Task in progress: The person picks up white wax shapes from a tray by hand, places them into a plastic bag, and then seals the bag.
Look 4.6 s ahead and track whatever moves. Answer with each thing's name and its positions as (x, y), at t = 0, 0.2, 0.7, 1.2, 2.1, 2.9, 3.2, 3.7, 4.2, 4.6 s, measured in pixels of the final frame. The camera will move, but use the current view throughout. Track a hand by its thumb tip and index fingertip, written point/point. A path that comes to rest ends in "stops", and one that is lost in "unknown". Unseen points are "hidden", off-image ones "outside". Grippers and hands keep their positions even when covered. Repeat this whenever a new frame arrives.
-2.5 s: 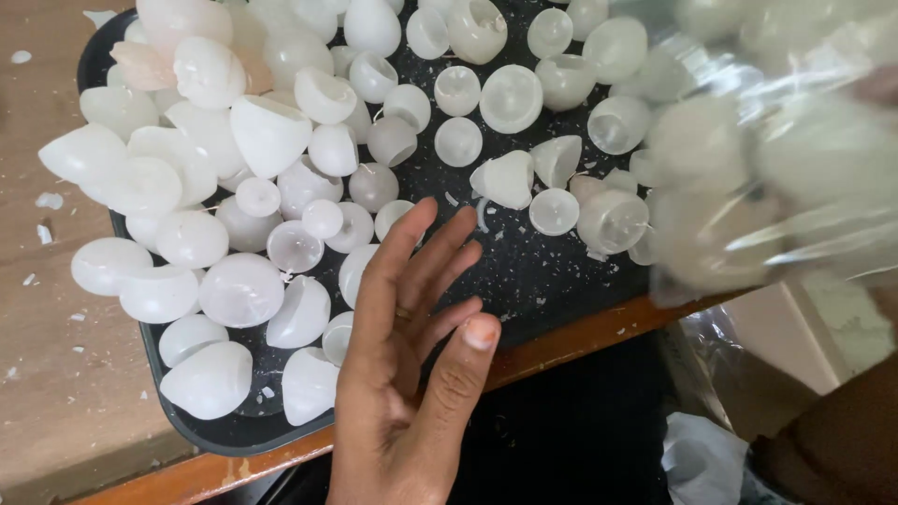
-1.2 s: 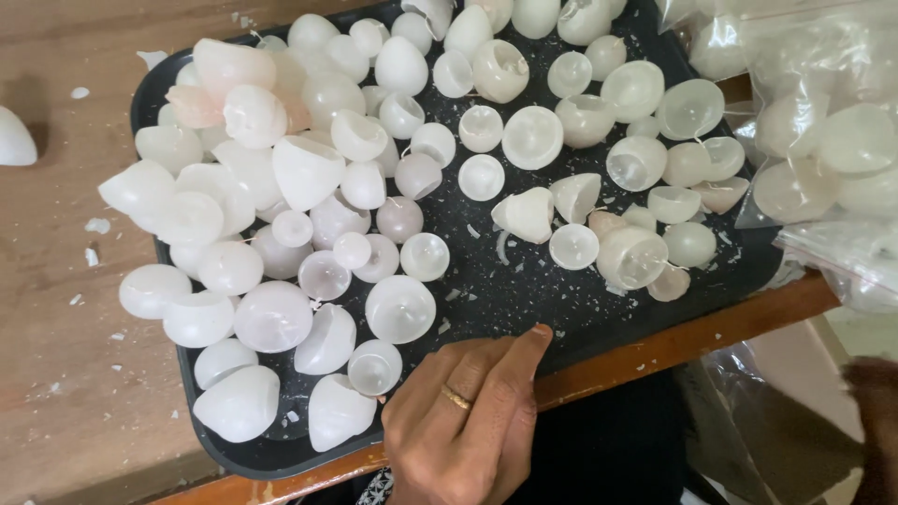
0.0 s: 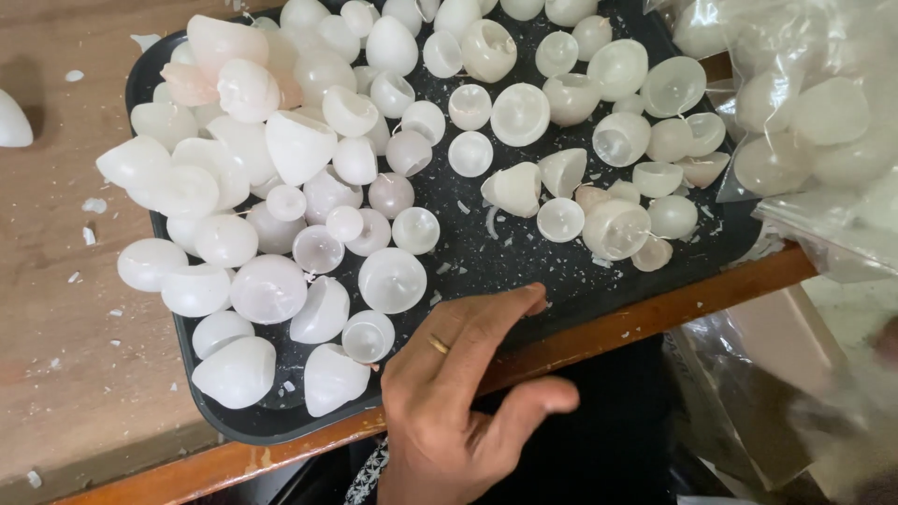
clear zip bag with red strip: hidden (594, 336) (542, 326) (506, 309) (518, 321) (517, 348) (519, 410) (483, 341) (492, 326) (528, 309)
white wax cone with chipped rim: (514, 189) (514, 189) (514, 189) (514, 189) (514, 189) (514, 189) (514, 189) (514, 189) (561, 125) outside
left hand: (590, 386)/(532, 289) (597, 501)/(510, 278) (455, 326)/(460, 316) (464, 336)/(476, 350) (513, 373)/(529, 320) (484, 388)/(514, 310) (392, 349)/(416, 283) (388, 291)/(416, 247) (402, 274)/(429, 236) (443, 258)/(471, 223)
right hand: (839, 281)/(830, 289) (710, 214)/(695, 213) (586, 264)/(613, 202) (469, 418)/(495, 306) (624, 430)/(601, 380) (619, 479)/(592, 405) (649, 186)/(637, 150) (586, 152)/(586, 122) (576, 150)/(558, 100) (653, 19)/outside

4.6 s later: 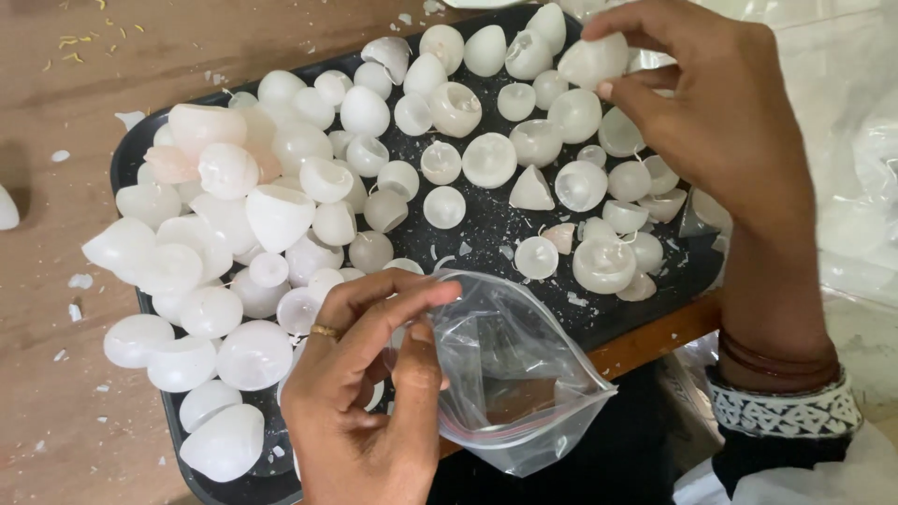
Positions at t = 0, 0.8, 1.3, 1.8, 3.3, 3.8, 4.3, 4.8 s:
clear zip bag with red strip: (508, 372) (513, 388) (527, 396) (531, 397) (523, 399) (513, 397) (537, 401) (550, 409)
white wax cone with chipped rim: (593, 60) (529, 188) stops
white wax cone: (485, 50) (485, 50) (485, 50) (485, 50) (482, 119) (525, 116) (525, 116) (523, 92)
white wax cone: hidden hidden hidden hidden (518, 174) (484, 122) stops
large nested wax cup: (603, 262) (581, 258) (499, 338) stops
translucent wax bowl: (624, 130) (624, 130) (581, 106) (528, 162) (615, 227) (615, 227) (572, 206) (588, 209)
left hand: (421, 326)/(446, 289) (422, 339)/(441, 298) (431, 336)/(456, 293) (431, 340)/(455, 298) (422, 342)/(446, 305) (415, 350)/(434, 312) (431, 343)/(452, 302) (454, 348)/(465, 311)
right hand: (606, 75)/(599, 31) (567, 305)/(579, 188) (606, 108)/(605, 54) (512, 185)/(512, 118) (497, 108)/(461, 82) (665, 282)/(666, 182) (577, 243)/(559, 149) (533, 129)/(501, 78)

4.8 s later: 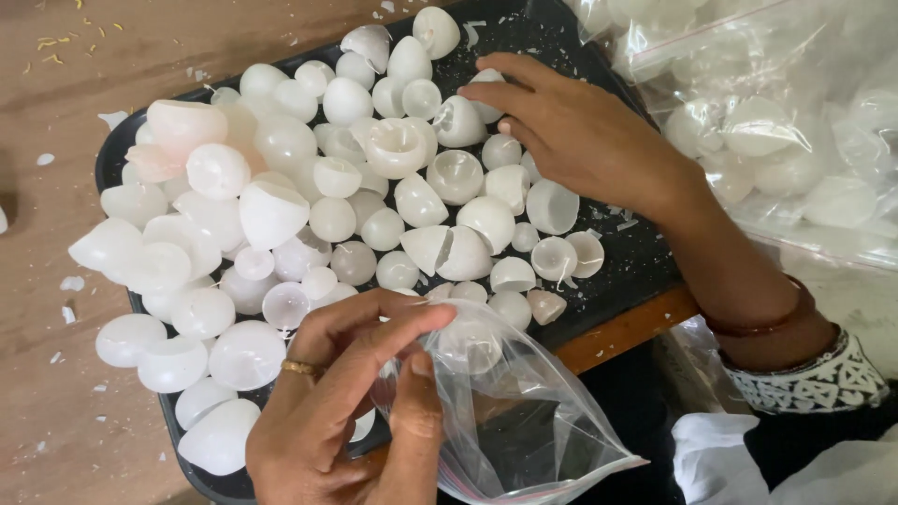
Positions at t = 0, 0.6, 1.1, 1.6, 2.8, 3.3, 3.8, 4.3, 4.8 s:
clear zip bag with red strip: (522, 410) (525, 429) (504, 403) (507, 408) (512, 399) (497, 404) (502, 407) (495, 404) (496, 418)
white wax cone with chipped rim: (507, 188) (507, 188) (507, 188) (548, 170) (488, 380) (475, 371) (470, 375) (461, 378) (458, 386)
white wax cone: (487, 94) (516, 398) (495, 400) (493, 407) (500, 445) (500, 427) (497, 433) hidden hidden
white wax cone: (459, 121) (459, 121) (459, 121) (459, 121) (459, 121) (459, 118) (571, 295) (495, 433) (486, 449)
left hand: (425, 352)/(437, 315) (452, 355)/(463, 303) (419, 365)/(436, 303) (423, 369)/(440, 305) (445, 399)/(471, 295) (434, 392)/(453, 296) (443, 383)/(454, 292) (426, 391)/(443, 292) (432, 396)/(452, 302)
right hand: (507, 129)/(472, 80) (575, 407)/(515, 337) (542, 193)/(529, 160) (560, 202)/(563, 151) (567, 364)/(536, 303) (479, 118)/(459, 80) (621, 332)/(571, 203) (550, 285)/(520, 251) (476, 271)/(473, 211)

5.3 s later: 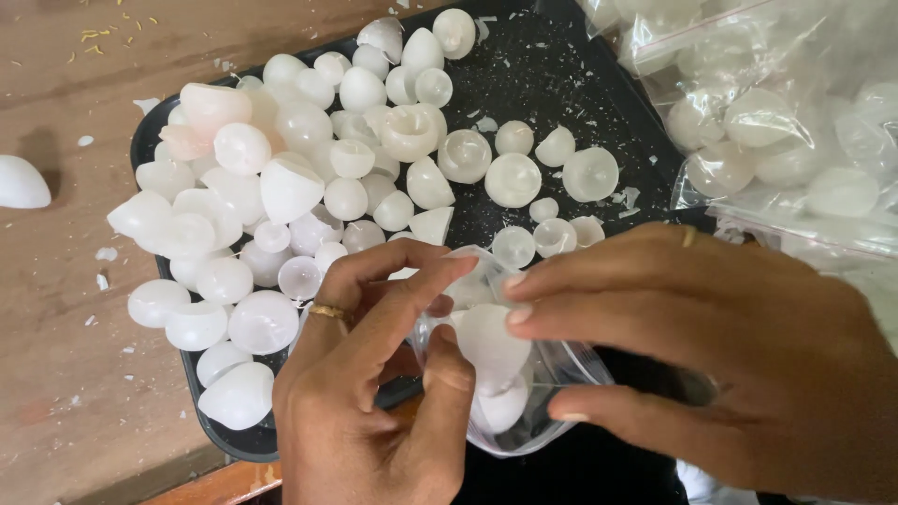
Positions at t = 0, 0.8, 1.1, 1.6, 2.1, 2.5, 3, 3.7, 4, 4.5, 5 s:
clear zip bag with red strip: (512, 358) (542, 357) (493, 341) (542, 354) (533, 361) (511, 371) (506, 369) (509, 368) (507, 368) (525, 367) (516, 364)
left hand: (447, 336)/(465, 253) (449, 380)/(460, 369) (501, 389)/(401, 285) (545, 349)/(529, 313) (537, 351)/(532, 289) (520, 354)/(497, 340) (538, 376)/(519, 384) (530, 356)/(506, 327) (530, 363)/(508, 319) (529, 363)/(511, 363) (498, 353)/(472, 302)
right hand: (576, 405)/(541, 304) (698, 298)/(678, 265) (616, 293)/(619, 272) (609, 324)/(607, 297) (605, 321)/(608, 293) (589, 330)/(595, 303) (573, 347)/(587, 326) (589, 334)/(603, 325) (576, 353)/(587, 328) (568, 357)/(577, 341) (574, 343)/(586, 318)

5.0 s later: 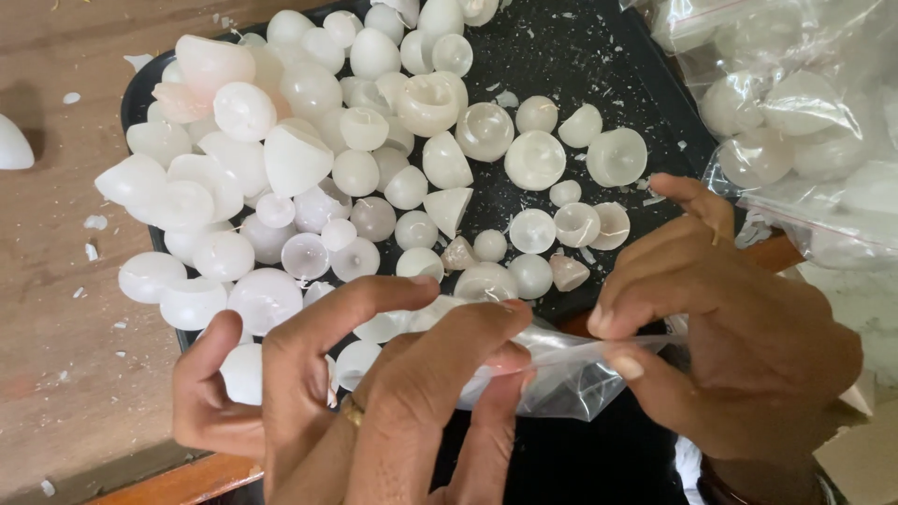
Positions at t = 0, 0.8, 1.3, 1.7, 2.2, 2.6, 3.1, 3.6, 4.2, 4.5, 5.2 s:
clear zip bag with red strip: (540, 365) (507, 268) (477, 159) (468, 169) (473, 168) (475, 184) (466, 196) (481, 179) (460, 135) (472, 169) (581, 232)
left hand: (522, 352)/(500, 297) (488, 220)/(403, 122) (392, 59)/(357, 20) (433, 96)/(409, 58) (450, 118)/(445, 106) (457, 123)/(441, 119) (463, 158)/(453, 154) (421, 127)/(401, 135) (339, 96)/(325, 122) (389, 126)/(360, 142) (536, 261)/(514, 255)
right hand: (601, 343)/(618, 317) (561, 172)/(578, 168) (532, 98)/(533, 54) (488, 112)/(508, 76) (504, 114)/(524, 98) (491, 119)/(501, 97) (489, 145)/(513, 119) (538, 140)/(558, 112) (641, 56)/(636, 69) (630, 65)/(632, 65) (571, 251)/(592, 221)

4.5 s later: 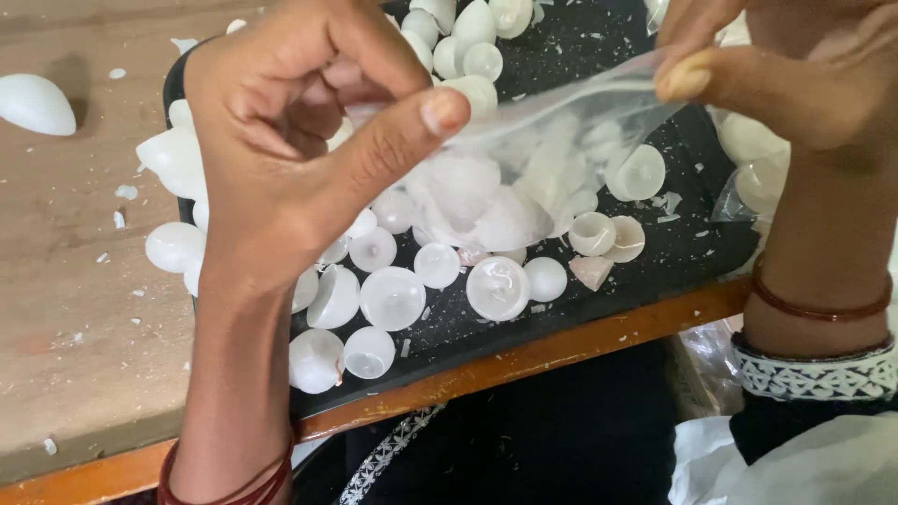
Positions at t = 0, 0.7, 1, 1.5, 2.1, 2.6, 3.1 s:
clear zip bag with red strip: (512, 157) (623, 216) (573, 233) (536, 245) (513, 246) (546, 255) (564, 204)
left hand: (448, 101)/(416, 116) (580, 238)/(564, 227) (576, 260)/(552, 250) (449, 295)/(445, 275) (515, 288)/(501, 275) (473, 236)/(450, 255) (476, 175)/(437, 192)
right hand: (671, 70)/(672, 71) (606, 239)/(630, 210) (618, 254)/(644, 228) (657, 240)/(666, 205) (576, 273)/(580, 238) (671, 245)/(649, 200) (663, 231)/(656, 123)

